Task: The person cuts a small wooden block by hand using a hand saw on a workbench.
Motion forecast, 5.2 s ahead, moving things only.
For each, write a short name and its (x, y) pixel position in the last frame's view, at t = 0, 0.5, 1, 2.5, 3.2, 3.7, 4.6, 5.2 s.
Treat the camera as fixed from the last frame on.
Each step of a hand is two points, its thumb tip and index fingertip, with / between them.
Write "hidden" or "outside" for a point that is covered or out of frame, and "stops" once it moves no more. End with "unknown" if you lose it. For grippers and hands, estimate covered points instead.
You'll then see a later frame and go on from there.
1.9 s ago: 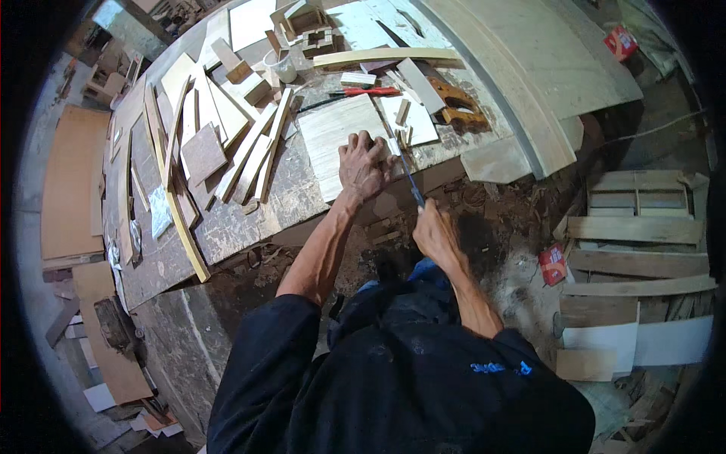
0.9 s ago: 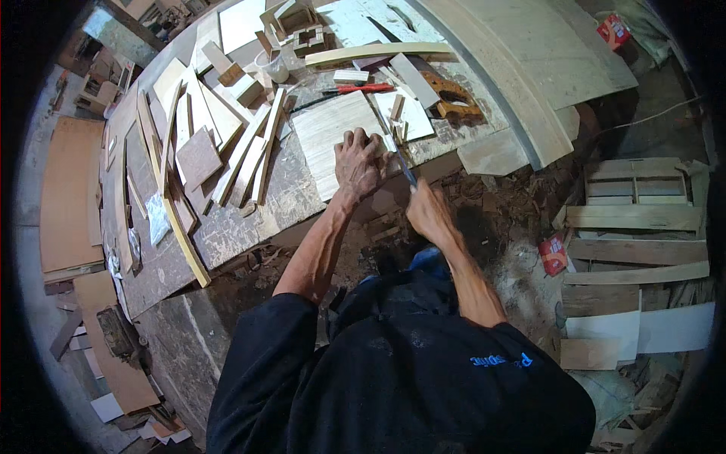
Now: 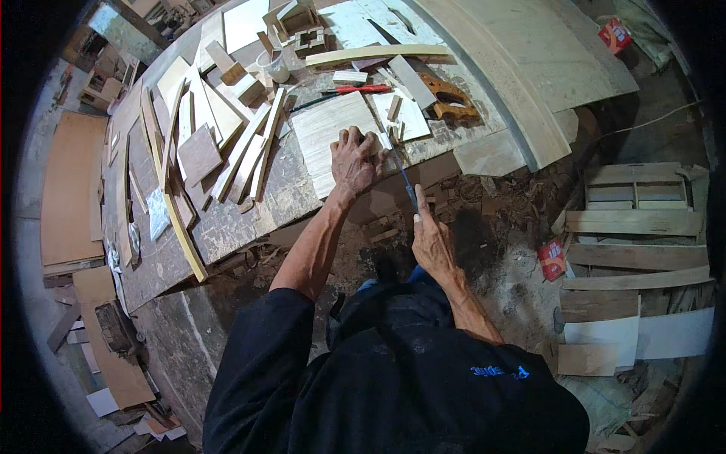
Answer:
blue hacksaw: (408, 186) (402, 175) (396, 158) (402, 111) (400, 96) stops
red utility knife: (360, 90) (360, 90) (360, 90) (360, 90) (360, 90) (360, 90) (360, 62) (401, 145)
small wooden block: (379, 143) (379, 143) (380, 145) (358, 143) (353, 148) (344, 150) stops
left hand: (383, 155)/(374, 140) (383, 154)/(373, 140) (384, 155)/(375, 140) (363, 155)/(349, 136) (358, 160)/(343, 141) (350, 165)/(332, 144) (345, 165)/(335, 141) (338, 174)/(338, 146)
right hand: (413, 223)/(419, 188) (415, 213)/(410, 175) (413, 205)/(410, 170) (410, 143)/(419, 121) (385, 108)/(388, 98) (370, 94)/(367, 87) (368, 76)/(376, 76) (404, 133)/(388, 148)

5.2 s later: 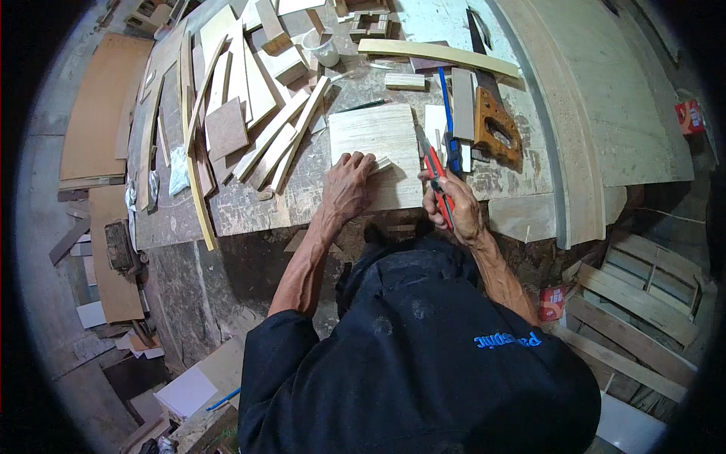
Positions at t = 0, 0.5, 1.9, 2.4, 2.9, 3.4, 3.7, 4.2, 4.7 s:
red utility knife: (437, 182) (432, 202) (422, 215) (421, 212) (417, 216) (429, 216) (432, 198) stops
small wooden block: (379, 167) (394, 193) (398, 197) (398, 196) (399, 196) (386, 176) (390, 181) stops
left hand: (365, 186)/(372, 159) (384, 207)/(388, 190) (386, 208)/(386, 196) (388, 208)/(384, 199) (386, 211)/(385, 199) (377, 189)/(378, 175) (380, 197)/(386, 171) (385, 209)/(385, 174) (394, 191)/(392, 165)
right hand: (443, 175)/(422, 182) (432, 211)/(426, 215) (415, 226)/(425, 227) (415, 220)/(423, 224) (409, 231)/(417, 231) (427, 211)/(417, 205) (437, 198)/(422, 206) (438, 191)/(421, 210) (448, 188)/(416, 199)

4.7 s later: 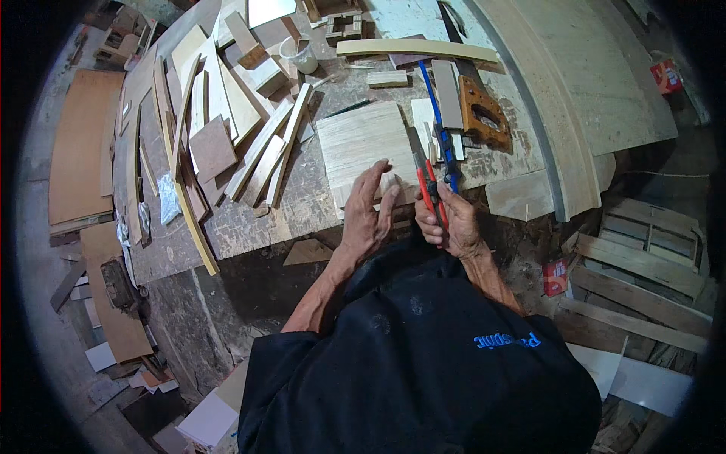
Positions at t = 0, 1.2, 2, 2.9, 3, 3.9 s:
red utility knife: (429, 186) (405, 171) (434, 194) (430, 209) stops
small wooden block: (386, 185) (397, 175) (384, 187) (400, 193) (399, 193) (406, 197)
left hand: (393, 189)/(387, 163) (397, 170)/(406, 185) (376, 203)/(367, 171) (385, 211)/(390, 184) (388, 211)/(391, 185) (396, 214)/(393, 197)
right hand: (446, 178)/(417, 194) (407, 197)/(411, 185) (429, 193)/(428, 192) (425, 215)/(426, 221) (422, 216)/(427, 223) (428, 220)/(435, 226)

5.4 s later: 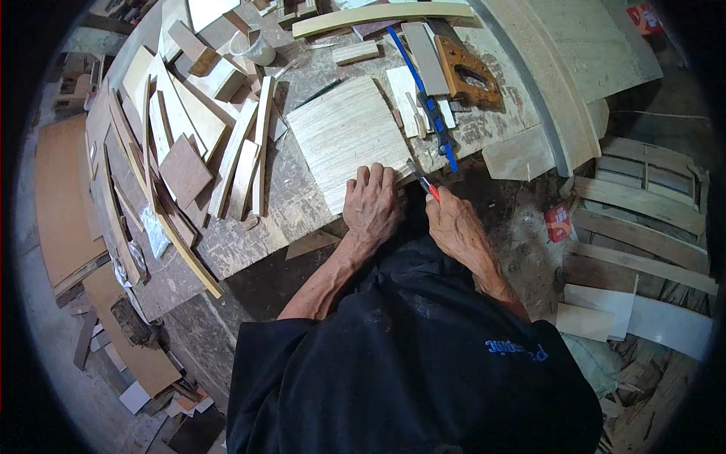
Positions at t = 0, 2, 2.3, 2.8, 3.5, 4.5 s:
left hand: (394, 194)/(387, 179) (395, 194)/(391, 183) (391, 189)/(389, 171) (388, 186)/(383, 164) (391, 184)/(385, 168) (383, 187)/(379, 171)
right hand: (429, 197)/(436, 203) (426, 204)/(438, 200) (429, 209)/(432, 170) (432, 213)/(430, 173) (427, 200)/(426, 166) (425, 203)/(435, 204)

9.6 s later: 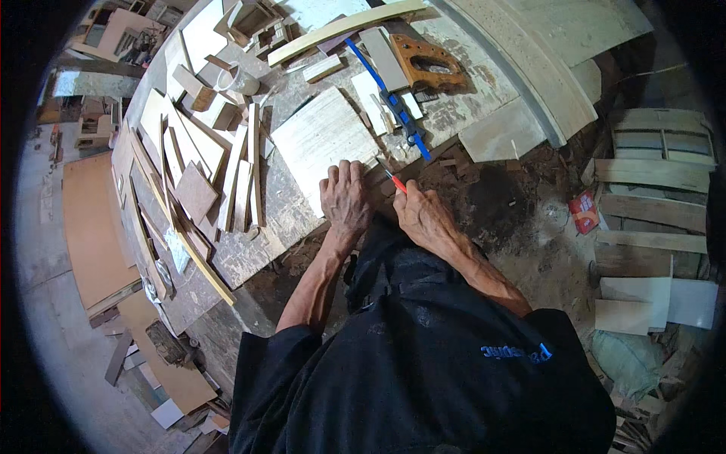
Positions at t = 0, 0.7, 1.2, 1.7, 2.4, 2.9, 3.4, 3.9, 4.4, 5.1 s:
red utility knife: (398, 184) (398, 179) (398, 177) (397, 175) (397, 172) (397, 171) (397, 169) (394, 169) (420, 175) (418, 166)
left hand: (362, 189)/(358, 171) (361, 185)/(356, 168) (365, 187)/(360, 171) (366, 184)/(359, 168) (365, 180)/(359, 168) (367, 181)/(360, 168) (353, 170)/(351, 149) (355, 171)/(354, 151) (367, 186)/(358, 174) (367, 191)/(366, 173)
right hand: (396, 197)/(408, 199) (399, 191)/(411, 196) (393, 196)/(403, 187) (394, 189)/(406, 192) (394, 185)/(407, 191) (397, 191)/(402, 184) (398, 187)/(407, 191) (396, 190)/(400, 187) (406, 163)/(402, 174) (396, 163)/(406, 169)

